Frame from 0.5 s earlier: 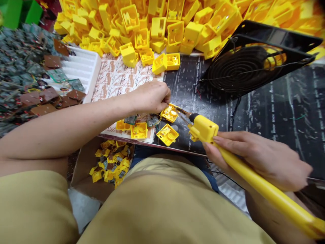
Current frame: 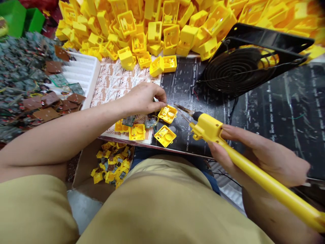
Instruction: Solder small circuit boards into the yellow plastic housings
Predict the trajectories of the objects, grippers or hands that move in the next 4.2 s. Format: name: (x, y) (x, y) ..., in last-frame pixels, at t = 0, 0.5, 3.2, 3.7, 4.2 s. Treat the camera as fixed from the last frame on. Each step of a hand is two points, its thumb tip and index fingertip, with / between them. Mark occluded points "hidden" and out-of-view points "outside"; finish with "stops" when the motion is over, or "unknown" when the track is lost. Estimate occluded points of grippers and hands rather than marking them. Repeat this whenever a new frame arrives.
yellow soldering gun: (209, 129) (207, 135) hidden hidden (245, 120)
bunch of yellow housings with boards: (137, 131) (137, 131) (103, 158) hidden hidden
yellow plastic housing: (156, 67) (156, 67) (156, 67) (156, 68) (159, 132)
yellow plastic housing: (170, 64) (170, 64) (170, 64) (169, 64) (174, 118)
left hand: (162, 104)/(163, 105) (157, 113)/(155, 115) (93, 166)/(101, 163) (174, 59)/(167, 53) (170, 130)/(170, 105)
right hand: (211, 143)/(220, 127) (207, 150)/(215, 146) unknown

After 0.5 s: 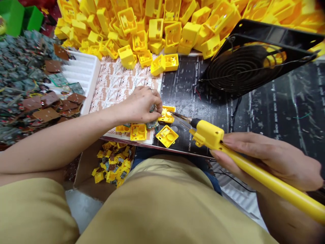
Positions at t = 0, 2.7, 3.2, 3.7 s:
yellow soldering gun: (210, 136) hidden hidden (250, 120)
bunch of yellow housings with boards: (138, 132) (104, 159) hidden hidden
yellow plastic housing: (158, 65) (158, 65) (157, 68) (160, 133)
yellow plastic housing: (171, 62) (171, 62) (170, 63) (176, 118)
left hand: (158, 114)/(156, 115) (94, 167)/(102, 164) (175, 58)/(168, 52) (172, 130)/(171, 105)

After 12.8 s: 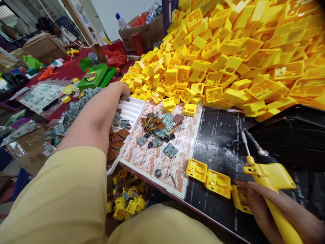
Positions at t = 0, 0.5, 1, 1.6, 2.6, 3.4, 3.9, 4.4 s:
yellow soldering gun: hidden (270, 183) (271, 182) (288, 195) (273, 234) (221, 174) hidden hidden
yellow plastic housing: (197, 169) (197, 169) (197, 169) (197, 169) (197, 169) (197, 184) (198, 181) (198, 181)
yellow plastic housing: hidden (242, 197) (242, 198) (246, 206) hidden hidden (255, 210) (255, 210)
small wired circuit board: hidden hidden hidden (170, 133) (217, 222) (172, 153) hidden hidden

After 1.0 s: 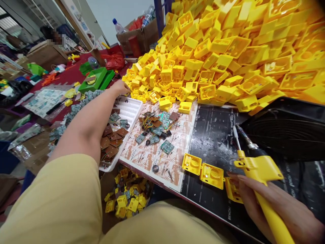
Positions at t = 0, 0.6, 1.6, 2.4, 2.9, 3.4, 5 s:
yellow soldering gun: (259, 171) (271, 181) (252, 213) (212, 165) hidden hidden (274, 237)
yellow plastic housing: (192, 164) (192, 164) (192, 164) (191, 177) stops
yellow plastic housing: (235, 189) (237, 196) hidden hidden (243, 198) stops
small wired circuit board: hidden (165, 130) (205, 207) (168, 149) hidden hidden hidden
right hand: (238, 181)/(236, 177) (245, 192)/(248, 183) (207, 214)/(210, 227) (193, 187)/(196, 176) unknown

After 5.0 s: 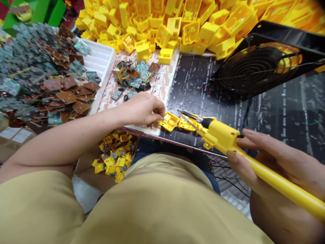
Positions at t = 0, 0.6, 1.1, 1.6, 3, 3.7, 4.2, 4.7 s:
yellow soldering gun: (222, 137) (204, 137) (204, 136) (258, 126) (175, 104) (204, 99) (197, 100) hidden
yellow plastic housing: (187, 123) (187, 123) (187, 123) (187, 123) (187, 123) (187, 123) (178, 119) (178, 119)
small wired circuit board: hidden hidden hidden hidden (162, 119) (175, 117) hidden hidden
left hand: (159, 118)/(160, 119) (160, 115)/(162, 118) (161, 115)/(162, 116) (160, 114)/(161, 115) (155, 120)/(160, 115) (177, 102)/(180, 102) (167, 114)/(168, 116) (171, 112)/(170, 112)
right hand: (226, 149)/(241, 126) (207, 149)/(215, 151) (211, 151)/(214, 151) (231, 160)/(264, 123) (163, 125)/(163, 118) (174, 125)/(187, 116) (179, 126)/(181, 114) unknown

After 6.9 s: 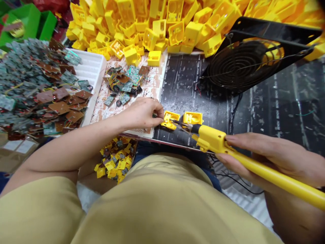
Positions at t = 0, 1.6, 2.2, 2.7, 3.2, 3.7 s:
yellow soldering gun: (212, 140) (213, 99) (205, 99) (209, 102) (210, 121) (211, 138)
yellow plastic housing: (170, 120) (134, 143) hidden hidden hidden hidden
yellow plastic housing: (193, 119) (191, 120) (181, 118) (176, 121) stops
small wired circuit board: hidden hidden (140, 79) (153, 124) (158, 124) (162, 124)
left hand: (159, 120)/(160, 120) (147, 129)/(153, 118) (145, 63)/(147, 71) (161, 119)/(162, 119) (166, 117)/(169, 117) (169, 115)/(169, 117)
right hand: (219, 151)/(222, 142) (192, 129)/(196, 116) (183, 128)/(187, 114) (183, 134)/(186, 119) unknown

